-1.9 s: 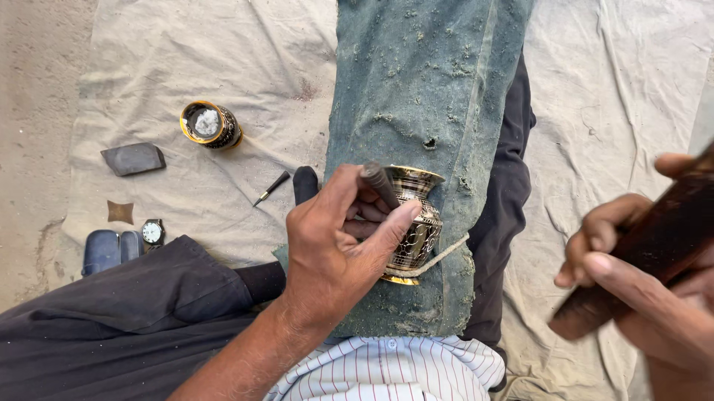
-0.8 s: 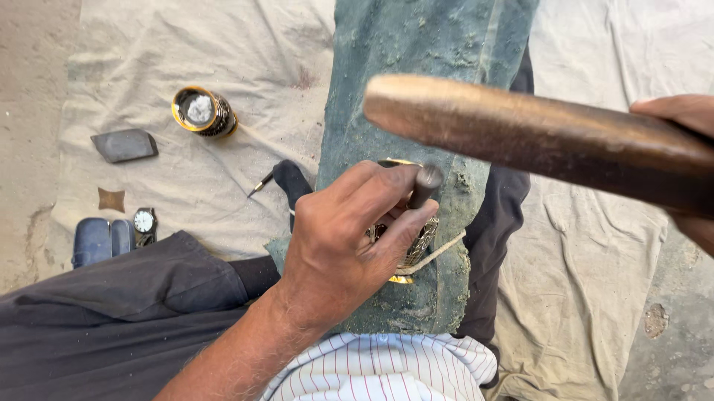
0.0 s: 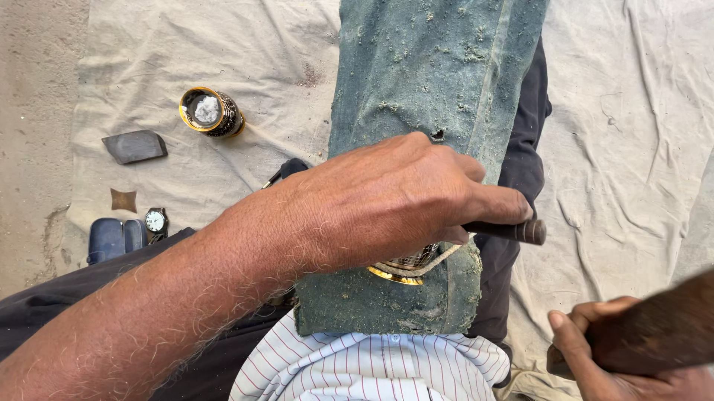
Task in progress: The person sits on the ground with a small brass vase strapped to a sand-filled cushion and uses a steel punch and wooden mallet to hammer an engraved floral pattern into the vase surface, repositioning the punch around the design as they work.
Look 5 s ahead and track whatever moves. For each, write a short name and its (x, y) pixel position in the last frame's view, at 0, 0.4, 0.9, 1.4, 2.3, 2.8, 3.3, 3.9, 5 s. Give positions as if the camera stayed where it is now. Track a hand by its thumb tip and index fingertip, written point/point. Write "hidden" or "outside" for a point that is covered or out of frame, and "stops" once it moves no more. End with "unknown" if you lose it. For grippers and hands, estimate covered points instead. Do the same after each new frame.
steel punch: (496, 229) (481, 210) (423, 187) (379, 207) (484, 186) (462, 181) (437, 170) (485, 201) (381, 228)
wooden mallet stick: (658, 329) (678, 274) (582, 93) (492, 91) (671, 205) (704, 163) (713, 130) (688, 253) hidden
engraved brass vase: (404, 261) (404, 261) (404, 261) (404, 261) (404, 261) (404, 261) (404, 261) (404, 261) (409, 240)
left hand: (463, 214)/(522, 208) (462, 231)/(492, 191) (434, 211)/(422, 161) (406, 218)/(384, 212) (464, 215)/(494, 163) (454, 218)/(459, 168) (444, 200)/(442, 148) (475, 223)/(497, 184) (382, 243)/(375, 212)
right hand: (563, 324)/(586, 322) (580, 309)/(593, 324) (634, 184)/(640, 154) (609, 115)/(585, 82) (591, 254)/(612, 215) (628, 208)/(648, 173) (653, 170)/(668, 130) (622, 238)/(666, 199) (453, 242)/(468, 210)

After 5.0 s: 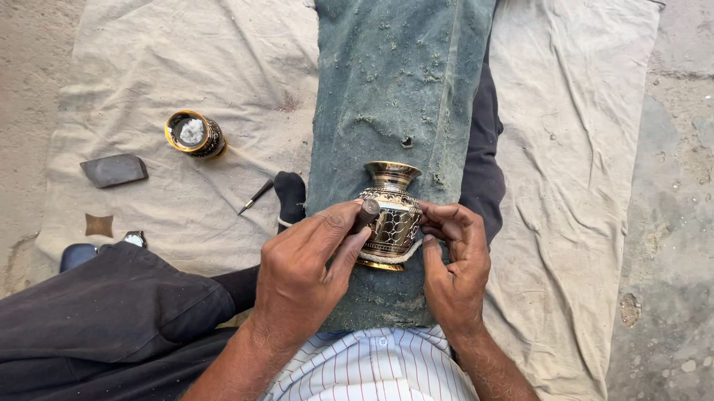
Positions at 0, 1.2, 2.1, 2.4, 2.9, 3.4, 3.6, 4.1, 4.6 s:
steel punch: (364, 218) (345, 207) (416, 185) (442, 173) (466, 186) (482, 215) (481, 223) (460, 179) (440, 176)
wooden mallet stick: hidden hidden (461, 270) (544, 246) (594, 227) (497, 279) (502, 291) (550, 260) (553, 148)
engraved brass vase: (389, 218) (398, 217) (439, 229) stops
left hand: (365, 233)/(358, 204) (355, 230)/(349, 201) (423, 205)/(417, 158) (446, 202)/(444, 157) (457, 207)/(474, 169) (465, 210)/(489, 204) (469, 213)/(482, 215) (454, 204)/(457, 173) (438, 203)/(441, 159)
right hand: (428, 238)/(438, 206) (427, 241)/(430, 208) (452, 319)/(472, 261) (483, 312)/(492, 261) (519, 259)/(540, 237) (473, 326)/(487, 315) (466, 330)/(478, 320) (488, 307)/(503, 287) (563, 208)/(563, 178)

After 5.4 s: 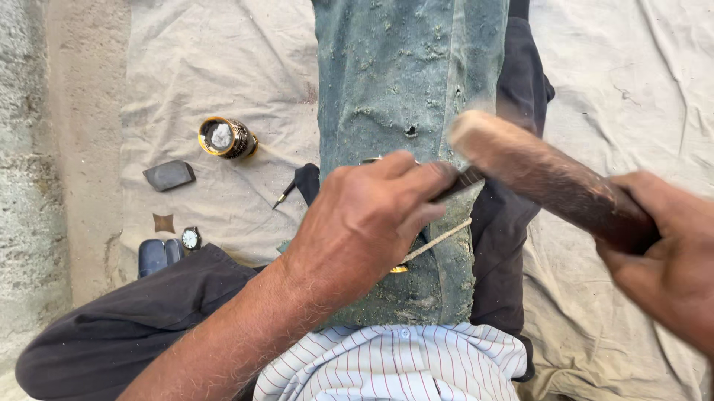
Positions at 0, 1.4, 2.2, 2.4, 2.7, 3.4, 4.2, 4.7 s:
steel punch: (452, 187) (389, 201) (375, 210) (397, 208) (431, 197) (482, 235) (393, 194) (373, 209)
wooden mallet stick: (558, 182) (521, 157) (472, 102) (488, 160) (701, 183) (624, 261) (683, 102) (666, 66)
left hand: (443, 211)/(443, 179) (404, 210)/(388, 191) (401, 213)/(377, 200) (415, 216)/(400, 199) (433, 220)/(431, 178) (445, 217)/(458, 222) (403, 218)/(388, 175) (393, 221)/(374, 202)
right hand: (579, 227)/(595, 209) (611, 157)/(600, 144) (579, 163)/(585, 104) (592, 187)/(586, 133) (603, 214)/(618, 190) (533, 279)/(549, 276) (609, 193)/(628, 146) (590, 137)/(592, 97)

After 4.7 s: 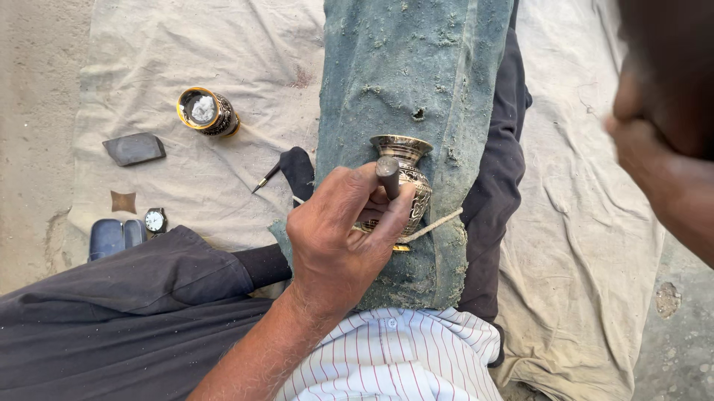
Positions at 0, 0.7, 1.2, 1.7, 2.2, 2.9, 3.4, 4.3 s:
steel punch: (390, 182) (475, 166) (487, 208) (472, 210) (447, 162) (376, 153) (467, 164) (473, 224)
wooden mallet stick: (673, 61) (561, 232) (579, 278) (603, 289) (591, 140) (528, 33) (643, 211) (548, 283)
left hand: (409, 195)/(393, 174) (463, 193)/(503, 144) (494, 201)/(491, 205) (470, 199)/(464, 200) (435, 187)/(449, 148) (398, 169)/(378, 138) (447, 190)/(475, 142) (450, 209)/(464, 208)
right hand: (596, 125)/(603, 86) (499, 276)/(518, 247) (507, 290)/(527, 289) (506, 278)/(531, 274) (560, 227)/(592, 223) (560, 135)/(569, 80) (573, 223)/(595, 208) (512, 304)/(534, 300)

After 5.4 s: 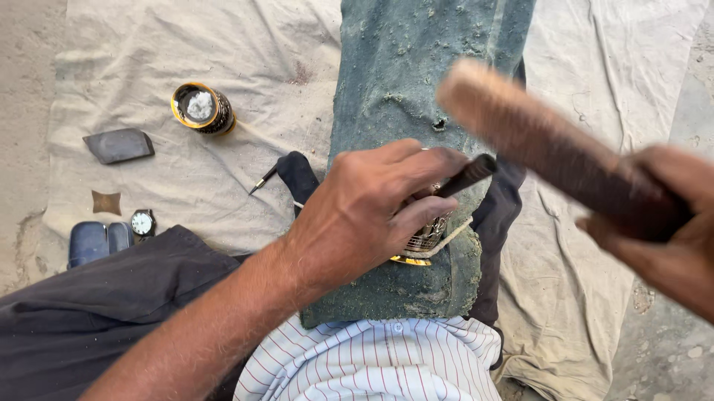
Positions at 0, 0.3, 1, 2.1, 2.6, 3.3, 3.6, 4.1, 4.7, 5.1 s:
steel punch: (460, 180) (425, 176) (472, 192) (498, 245) (490, 224) (439, 184) (408, 194) (393, 198) (479, 195) (500, 231)
wooden mallet stick: (563, 154) (642, 73) (677, 214) (566, 294) (649, 322) (650, 97) (623, 81) (521, 107) (681, 211) (655, 265)
left hand: (456, 213)/(462, 168) (436, 202)/(425, 159) (466, 219)/(478, 168) (480, 233)/(488, 230) (460, 237)/(504, 206) (442, 214)/(437, 171) (425, 213)/(406, 182) (419, 208)/(401, 191) (468, 222)/(479, 175) (468, 229)/(501, 216)
right hand: (588, 234)/(610, 202) (585, 178)/(606, 144) (616, 158)/(652, 141) (530, 320)/(555, 310) (542, 298)/(568, 300) (577, 205)/(597, 135) (562, 180)/(564, 118) (573, 168)/(594, 115) (587, 268)/(614, 256) (566, 311)/(588, 304)

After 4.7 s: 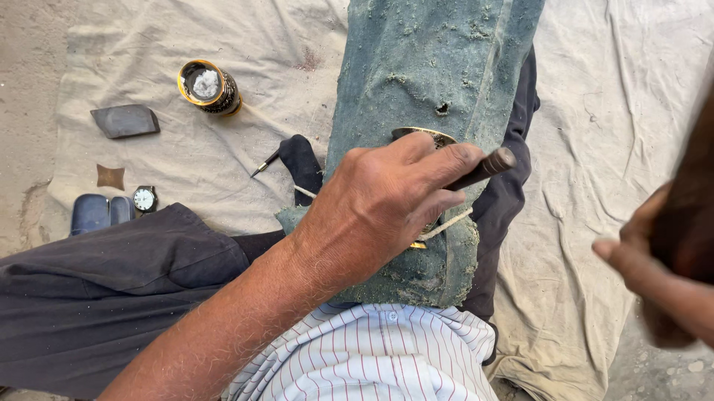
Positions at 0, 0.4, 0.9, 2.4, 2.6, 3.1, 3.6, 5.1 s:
steel punch: (474, 175) (495, 213) (498, 209) (450, 180) (478, 190) (494, 139) (499, 149) (481, 161)
wooden mallet stick: (686, 212) (655, 262) (629, 320) (682, 140) (693, 207) (595, 251) (613, 190) (569, 184)
left hand: (462, 202)/(475, 153) (462, 210)/(496, 198) (472, 218)/(507, 198) (451, 202)/(449, 157) (462, 215)/(475, 175) (485, 178)/(502, 115) (477, 182)/(510, 124) (468, 192)/(487, 137)
right hand: (586, 266)/(615, 256) (560, 306)/(583, 300) (528, 311)/(547, 310) (613, 270)/(634, 244) (592, 260)/(613, 260) (524, 286)/(537, 268) (557, 259)/(584, 231) (578, 233)/(593, 228)

